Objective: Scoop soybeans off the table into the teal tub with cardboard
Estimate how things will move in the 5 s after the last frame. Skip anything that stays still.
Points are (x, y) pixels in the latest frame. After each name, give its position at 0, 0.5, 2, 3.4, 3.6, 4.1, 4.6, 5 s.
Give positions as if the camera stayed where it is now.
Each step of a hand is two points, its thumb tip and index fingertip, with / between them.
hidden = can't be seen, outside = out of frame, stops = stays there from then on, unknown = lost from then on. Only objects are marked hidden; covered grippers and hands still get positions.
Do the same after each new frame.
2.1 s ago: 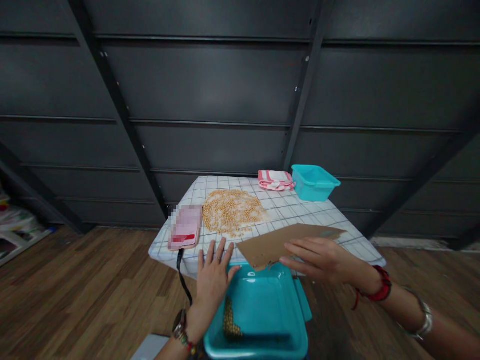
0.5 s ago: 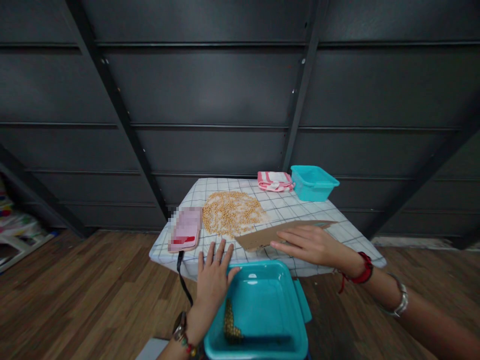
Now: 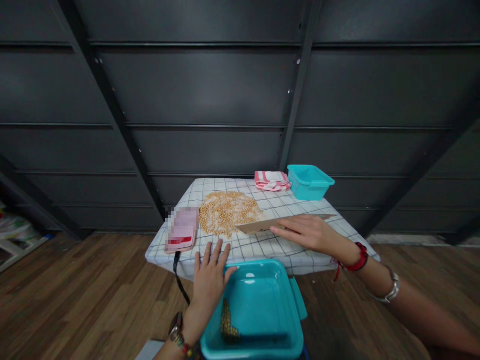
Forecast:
brown cardboard sheet: (282, 223) (281, 221) (290, 220) (288, 231) (290, 231) (276, 226) (275, 223) (275, 229)
right hand: (290, 231)/(271, 230) (285, 227)/(266, 226) (300, 224)/(280, 224) (299, 236)/(274, 237) (304, 235)/(278, 236) (286, 227)/(265, 230) (287, 225)/(267, 229) (291, 230)/(268, 232)

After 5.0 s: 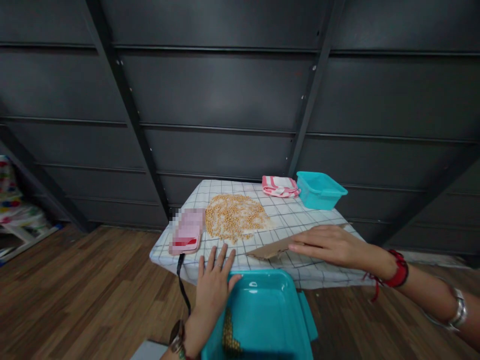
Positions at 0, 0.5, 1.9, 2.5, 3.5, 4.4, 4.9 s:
brown cardboard sheet: (294, 242) (303, 251) (303, 256) (294, 228) (293, 233) (299, 248) (301, 245)
right hand: (311, 244)/(287, 246) (319, 248)/(294, 253) (322, 248)/(292, 251) (298, 228)/(273, 226) (299, 235)/(277, 234) (311, 249)/(287, 251) (313, 245)/(288, 246)

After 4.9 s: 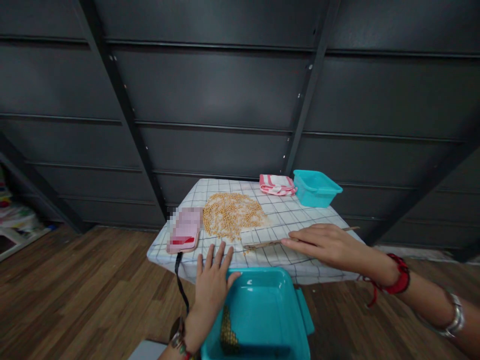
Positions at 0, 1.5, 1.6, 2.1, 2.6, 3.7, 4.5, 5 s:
brown cardboard sheet: (295, 240) (293, 272) (293, 262) (290, 244) (293, 238) (291, 246) (297, 237) (300, 224)
right hand: (307, 240)/(283, 241) (315, 289)/(289, 287) (310, 273)/(290, 270) (300, 245)/(279, 247) (302, 250)/(280, 249) (305, 272)/(284, 266) (310, 253)/(286, 250) (310, 235)/(290, 228)

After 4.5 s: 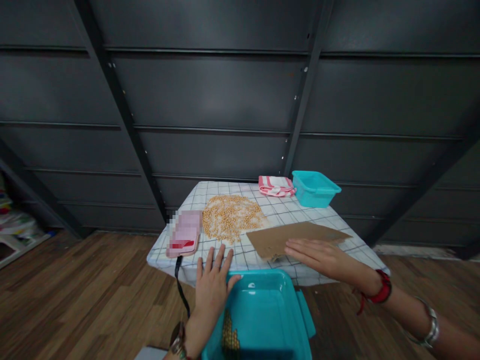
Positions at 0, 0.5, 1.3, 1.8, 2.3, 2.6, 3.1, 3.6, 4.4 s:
brown cardboard sheet: (295, 239) (298, 225) (285, 244) (286, 249) (288, 250) (289, 249) (295, 244) (286, 247) (290, 250)
right hand: (309, 255)/(286, 252) (308, 237)/(288, 230) (298, 262)/(278, 258) (301, 269)/(278, 265) (304, 268)/(281, 264) (307, 271)/(284, 267) (312, 262)/(286, 258) (301, 263)/(281, 260) (309, 267)/(284, 263)

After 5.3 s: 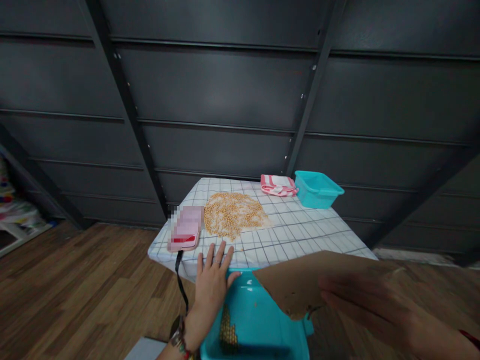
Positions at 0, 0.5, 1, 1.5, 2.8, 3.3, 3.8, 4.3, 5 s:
brown cardboard sheet: (317, 280) (290, 244) (296, 267) (290, 246) (293, 238) (291, 223) (292, 212) (273, 225) (269, 230)
right hand: (357, 306)/(327, 299) (306, 257)/(281, 254) (324, 291)/(293, 288) (307, 258)/(282, 255) (305, 248)/(282, 242) (298, 229)/(278, 223) (300, 214)/(277, 209) (282, 232)/(261, 226) (278, 237)/(258, 233)

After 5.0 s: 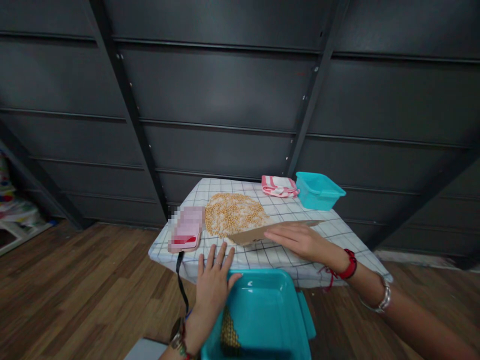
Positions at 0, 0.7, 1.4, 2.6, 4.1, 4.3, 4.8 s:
brown cardboard sheet: (273, 232) (292, 247) (292, 245) (302, 276) (299, 230) (290, 237) (293, 250)
right hand: (282, 239)/(262, 235) (312, 256)/(289, 251) (311, 252)/(286, 249) (337, 302)/(304, 294) (312, 238)/(292, 231) (304, 244)/(283, 239) (308, 272)/(286, 267)

